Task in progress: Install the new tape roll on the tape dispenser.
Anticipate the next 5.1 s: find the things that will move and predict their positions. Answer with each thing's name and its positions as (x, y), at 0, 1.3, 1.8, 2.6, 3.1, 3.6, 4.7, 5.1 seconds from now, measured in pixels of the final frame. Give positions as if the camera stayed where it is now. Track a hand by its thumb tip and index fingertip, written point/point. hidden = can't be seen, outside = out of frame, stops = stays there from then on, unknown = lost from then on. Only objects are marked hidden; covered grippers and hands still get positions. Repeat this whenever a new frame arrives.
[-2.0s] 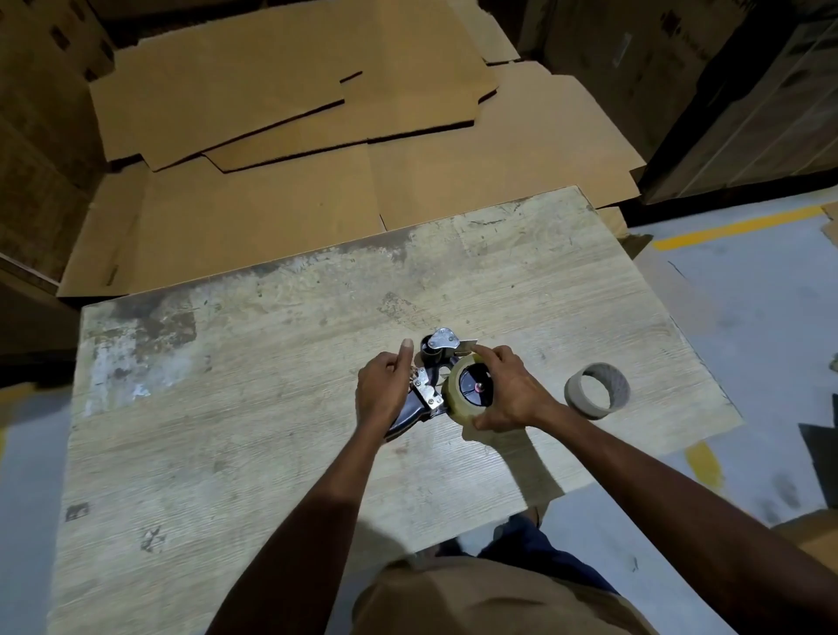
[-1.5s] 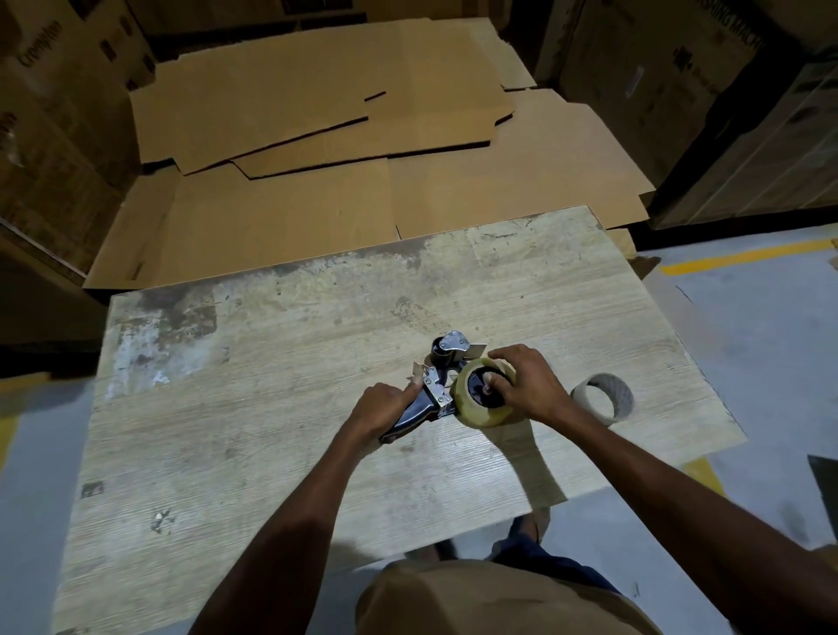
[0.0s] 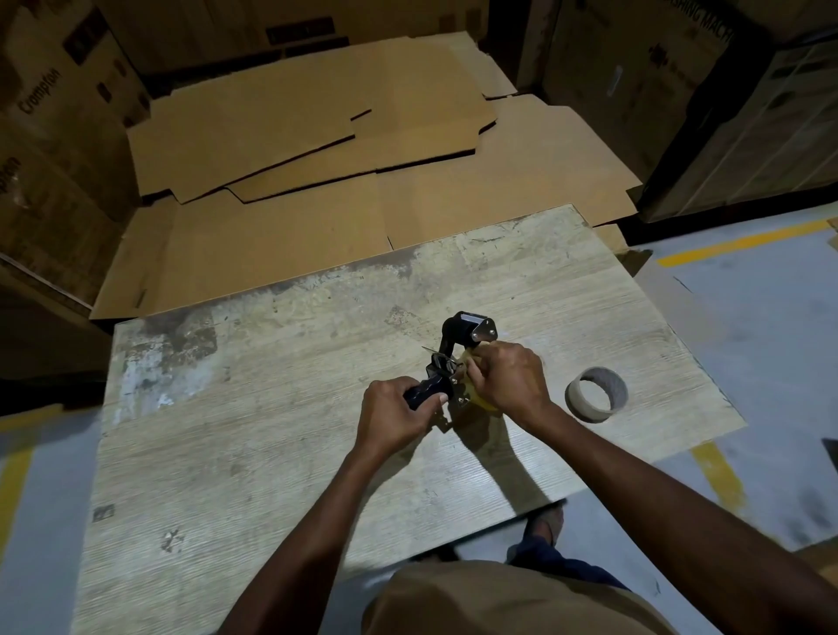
black-handled tape dispenser: (448, 367) (443, 332) (439, 342) (429, 346) (427, 357) (424, 365) stops
yellowish clear tape roll: (481, 388) (472, 338) (453, 340) (443, 346) (437, 355) (434, 362) stops
left hand: (442, 395)/(428, 390) (435, 364)/(418, 365) (421, 378)/(414, 346) (417, 395)/(415, 367) (409, 397)/(407, 378) (400, 410)/(386, 381) (408, 415)/(420, 342) (407, 420)/(404, 348)
right hand: (472, 362)/(476, 364) (467, 321)/(462, 339) (463, 300)/(463, 302) (448, 312)/(447, 329) (467, 280)/(477, 292) (465, 317)/(460, 323) stops

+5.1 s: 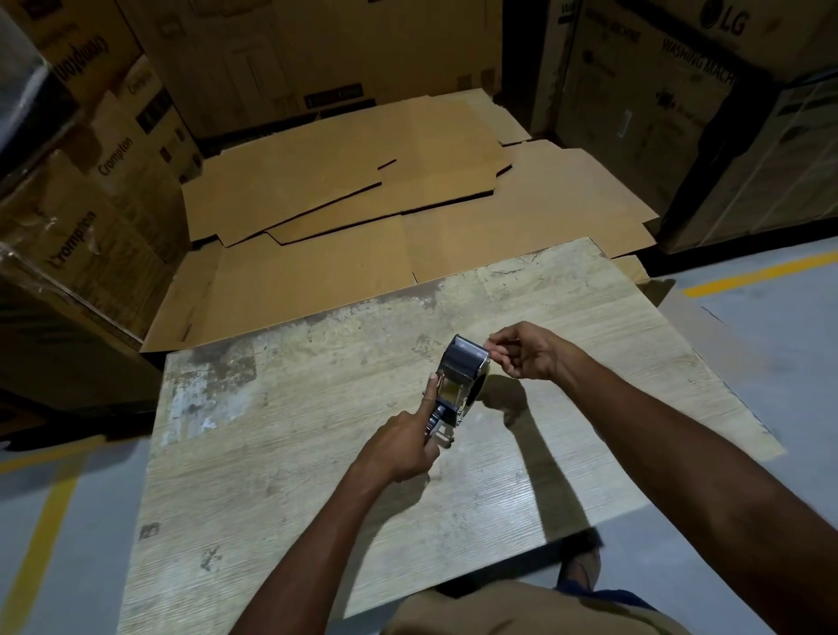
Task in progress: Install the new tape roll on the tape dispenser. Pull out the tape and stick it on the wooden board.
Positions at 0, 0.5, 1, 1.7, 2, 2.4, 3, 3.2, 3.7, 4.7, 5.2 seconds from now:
black-handled tape dispenser: (453, 388) (453, 375) (470, 378) (499, 444) (498, 441) (509, 430) (554, 409) (583, 397) (640, 387) (702, 538) (632, 625)
yellowish clear tape roll: (462, 385) (475, 378) (507, 373) (524, 404) (518, 399) (523, 394) (531, 351) (544, 339) (588, 297) (651, 418) (627, 535)
left hand: (436, 440)/(432, 370) (434, 407)/(428, 393) (446, 396)/(456, 416) (474, 464)/(465, 489) (439, 471)/(427, 442) (432, 463)/(422, 436) (442, 451)/(436, 448) (472, 465)/(472, 470) (493, 401)/(549, 451) (533, 432)/(524, 447) (526, 499)/(515, 512)
right hand: (495, 342)/(489, 347) (513, 349)/(508, 353) (512, 385)/(494, 416) (544, 445)/(532, 480) (526, 438)/(491, 474) (518, 427)/(488, 446) (554, 394)/(555, 431) (576, 378)/(593, 416) (645, 352)/(658, 414) (721, 500)/(711, 568) (650, 611)/outside

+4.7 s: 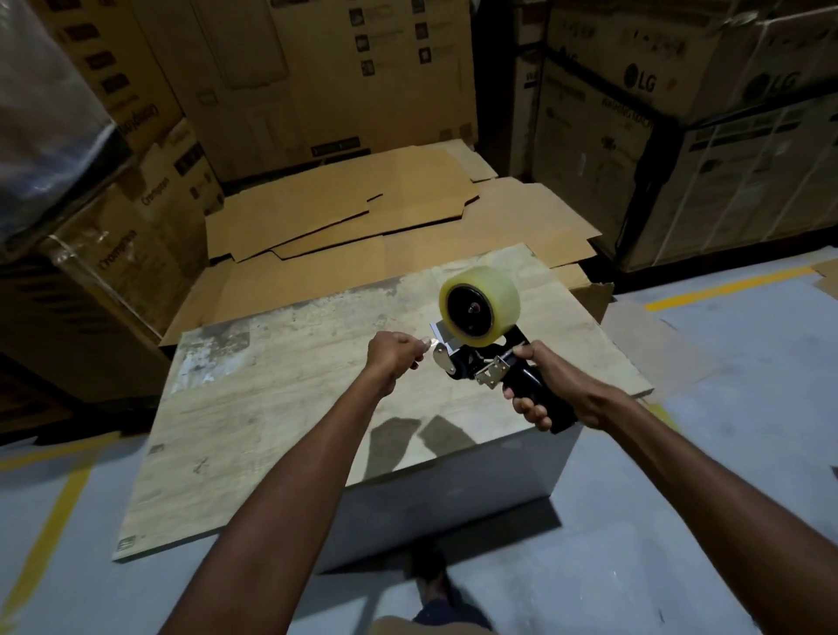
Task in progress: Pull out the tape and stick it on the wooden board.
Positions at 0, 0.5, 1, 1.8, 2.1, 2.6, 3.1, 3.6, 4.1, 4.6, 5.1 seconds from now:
black-handled tape dispenser: (495, 367) (484, 464) (462, 509) (453, 515) (449, 514) (447, 510) (457, 531) (467, 556) (495, 527) (509, 516) (495, 413)
yellowish clear tape roll: (478, 306) (491, 412) (473, 467) (464, 471) (451, 469) (446, 456) (455, 472) (483, 518) (512, 479) (533, 462) (522, 367)
left hand: (427, 342)/(422, 354) (434, 406)/(426, 416) (428, 434)/(421, 446) (407, 460)/(426, 437) (399, 492)/(424, 437) (397, 477)/(420, 438) (394, 478)/(424, 438) (394, 474)/(423, 435) (393, 479)/(422, 436) stops
right hand: (514, 349)/(513, 397) (505, 464)/(484, 500) (475, 518)/(463, 538) (463, 518)/(452, 539) (458, 513)/(450, 547) (459, 503)/(449, 544) (469, 523)/(460, 564) (476, 556)/(453, 589) (514, 526)/(492, 558) (537, 515)/(503, 543) (530, 410)/(480, 436)

